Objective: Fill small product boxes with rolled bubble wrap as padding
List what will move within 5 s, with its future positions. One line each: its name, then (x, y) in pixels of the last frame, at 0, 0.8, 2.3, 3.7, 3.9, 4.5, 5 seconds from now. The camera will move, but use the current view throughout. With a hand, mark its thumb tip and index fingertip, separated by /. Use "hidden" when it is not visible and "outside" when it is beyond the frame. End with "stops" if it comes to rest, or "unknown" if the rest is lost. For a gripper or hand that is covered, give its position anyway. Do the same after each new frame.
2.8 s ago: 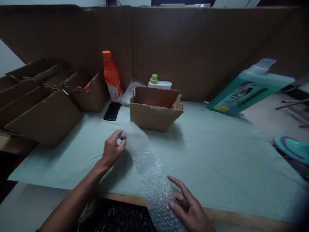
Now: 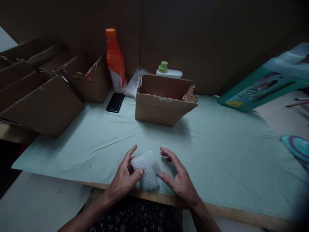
bubble wrap strip: (146, 169) (189, 137) (172, 102) (183, 141) stops
small cardboard box with red packets and padding: (163, 101) (163, 101) (166, 102) (144, 134) (144, 134) (155, 141) (145, 144)
left hand: (145, 168)/(136, 146) (147, 129)/(150, 109) (144, 104)/(149, 104) (119, 150)/(113, 136) (118, 151)/(113, 139) (133, 151)/(131, 140) (117, 155)/(112, 155)
right hand: (156, 171)/(157, 151) (202, 134)/(202, 128) (169, 102)/(170, 102) (176, 156)/(177, 140) (174, 156)/(174, 142) (172, 163)/(169, 161) unknown

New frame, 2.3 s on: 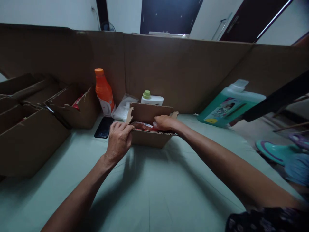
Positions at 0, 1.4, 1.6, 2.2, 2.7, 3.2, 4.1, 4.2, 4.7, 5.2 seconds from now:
bubble wrap strip: (157, 125) (169, 168) (169, 168) (169, 168) (169, 168) (169, 168) (169, 168) (169, 168) (169, 168) hidden
small cardboard box with red packets and padding: (151, 128) (132, 163) (132, 162) (143, 168) (134, 170) (144, 167) (166, 159) (165, 159) (240, 164) (283, 146)
left hand: (130, 131)/(136, 130) (106, 185)/(99, 167) (104, 187)/(99, 170) (121, 184)/(119, 170) (103, 192)/(98, 191) (134, 176)/(121, 156) (144, 203)/(138, 175) (144, 199)/(137, 173) (196, 199)/(188, 166) (249, 171)/(233, 145)
right hand: (154, 125)/(156, 124) (167, 184)/(166, 165) (166, 184)/(164, 166) (164, 192)/(161, 189) unknown

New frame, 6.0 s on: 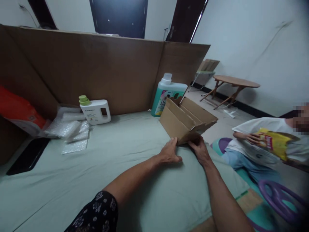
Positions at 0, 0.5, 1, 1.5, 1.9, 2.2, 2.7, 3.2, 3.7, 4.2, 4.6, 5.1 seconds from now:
small cardboard box with red packets and padding: (185, 122) (185, 124) (100, 131) stops
bubble wrap strip: (65, 129) (65, 129) (65, 129) (65, 129) (65, 129) (63, 125) (42, 161) stops
left hand: (181, 160)/(176, 138) (169, 197)/(174, 176) outside (14, 225)/(30, 199) (9, 221)/(18, 205) (11, 220)/(20, 204) outside outside outside outside outside outside
right hand: (187, 139)/(191, 133) (187, 142)/(194, 135) (166, 169)/(167, 163) (125, 140)/(127, 120) (90, 130)/(87, 122) (65, 129)/(57, 129) (55, 179)/(43, 165) (61, 181)/(57, 172) (60, 182)/(57, 173) (60, 180)/(59, 172) (59, 183)/(55, 175) (58, 185)/(55, 175)

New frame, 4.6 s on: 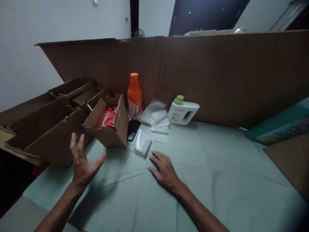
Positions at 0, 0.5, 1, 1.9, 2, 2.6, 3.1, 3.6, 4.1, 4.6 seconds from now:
small cardboard box with red packets: (109, 122) (112, 121) (90, 164) (149, 162) (170, 156) (185, 141) stops
bubble wrap strip: (142, 143) (142, 143) (142, 143) (142, 143) (142, 143) (221, 202) (189, 196) (187, 225) (159, 218) (166, 217)
left hand: (104, 150)/(85, 132) (116, 127)/(112, 122) (61, 188)/(47, 177) (125, 179)/(122, 172) (144, 171)/(141, 158) (148, 183)/(145, 168) (158, 193)/(163, 179) (169, 183)/(170, 186) (132, 194)/(129, 198) (129, 188)/(125, 193)
right hand: (150, 167)/(148, 158) (150, 168)/(148, 159) (149, 153)/(150, 138) (178, 170)/(174, 167) (196, 168)/(191, 165) (219, 228)/(219, 210) (205, 209)/(200, 192) outside outside outside

